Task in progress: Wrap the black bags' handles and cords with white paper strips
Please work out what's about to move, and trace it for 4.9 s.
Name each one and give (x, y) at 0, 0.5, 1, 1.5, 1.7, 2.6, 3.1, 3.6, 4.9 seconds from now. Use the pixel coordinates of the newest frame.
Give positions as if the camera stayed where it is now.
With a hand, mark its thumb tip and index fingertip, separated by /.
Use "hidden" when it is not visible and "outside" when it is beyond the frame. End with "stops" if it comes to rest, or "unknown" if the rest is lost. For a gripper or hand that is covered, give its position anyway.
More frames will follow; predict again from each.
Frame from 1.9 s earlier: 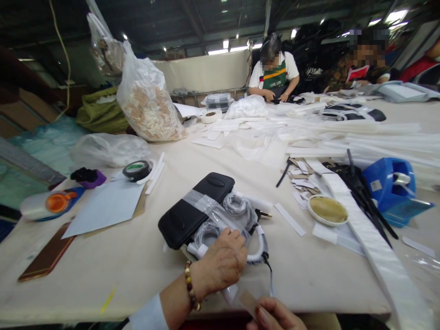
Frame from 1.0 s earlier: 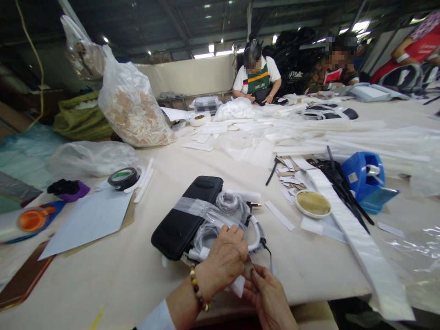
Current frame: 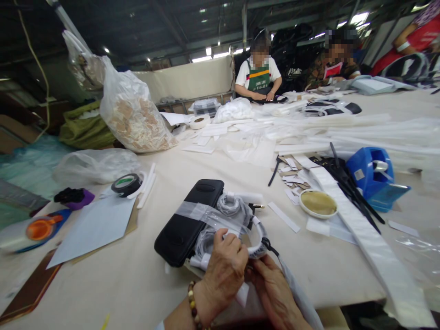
small brown-backed paper strip: (247, 251) (244, 241) (243, 240) hidden hidden hidden hidden hidden hidden
left hand: (244, 250)/(246, 259) (242, 252)/(248, 262) (241, 251)/(248, 259) (236, 251)/(248, 236) (240, 246)/(246, 249) (242, 249)/(244, 261) (242, 251)/(245, 263) (242, 254)/(247, 266) (243, 253)/(242, 257)
right hand: (249, 256)/(248, 250) (248, 254)/(246, 247) (248, 257)/(245, 247) (250, 264)/(245, 248) (249, 264)/(245, 248) (245, 263)/(245, 257) (243, 265)/(245, 267) (246, 262)/(244, 260) (246, 258)/(244, 263)

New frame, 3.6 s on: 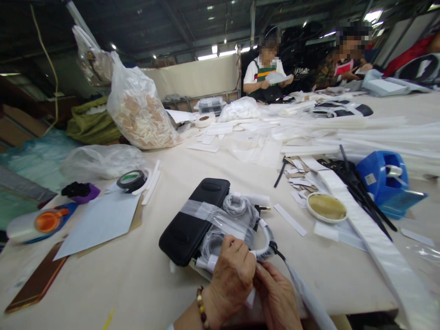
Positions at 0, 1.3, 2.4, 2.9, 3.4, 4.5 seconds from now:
left hand: (249, 257)/(253, 269) (249, 255)/(248, 259) (250, 260)/(249, 264) (254, 262)/(251, 266) (250, 256)/(249, 263) (252, 266)/(252, 268)
right hand: (253, 265)/(250, 263) (253, 261)/(249, 265) (253, 263)/(250, 264) (252, 262)/(251, 268) (253, 258)/(251, 266) (261, 274)/(259, 272)

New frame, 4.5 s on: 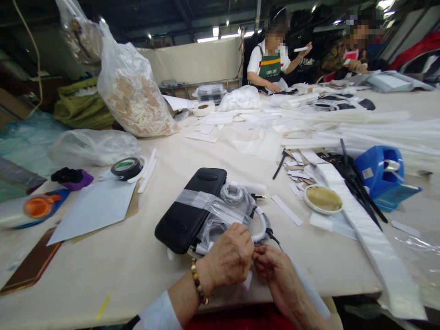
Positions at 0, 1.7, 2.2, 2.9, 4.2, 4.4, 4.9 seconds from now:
piece of clear tape: hidden hidden (403, 199) (252, 252) hidden hidden hidden
left hand: (249, 252)/(249, 254) (246, 240)/(252, 253) (245, 241)/(252, 254) (244, 244)/(250, 243) (252, 247)/(249, 248) (251, 247)/(249, 248) (247, 242)/(251, 244)
right hand: (259, 260)/(256, 258) (406, 167)/(408, 166) (400, 196)/(395, 198) (258, 251)/(254, 256) (252, 254)/(251, 260) (254, 257)/(254, 265) (251, 245)/(251, 254)

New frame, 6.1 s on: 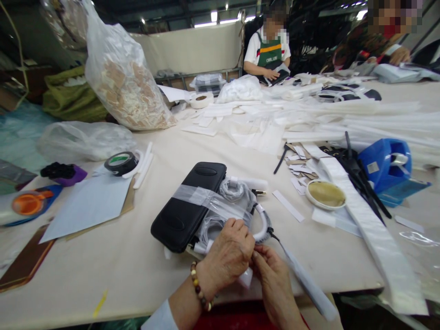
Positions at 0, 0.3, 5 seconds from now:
black bag with taped band and wrapped handles: (202, 210) (203, 210) (244, 101)
left hand: (252, 245)/(249, 247) (250, 244)/(249, 247) (245, 101)/(249, 100)

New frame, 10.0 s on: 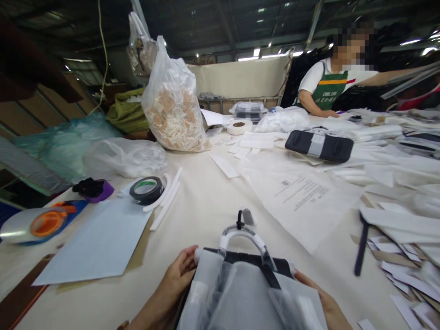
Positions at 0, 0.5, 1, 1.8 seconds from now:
black bag with white cover sheet and coiled cords: (247, 293) (245, 281) (241, 287) (249, 312)
left hand: (203, 266)/(202, 249) (215, 264)/(216, 246) (213, 265)/(220, 261) unknown

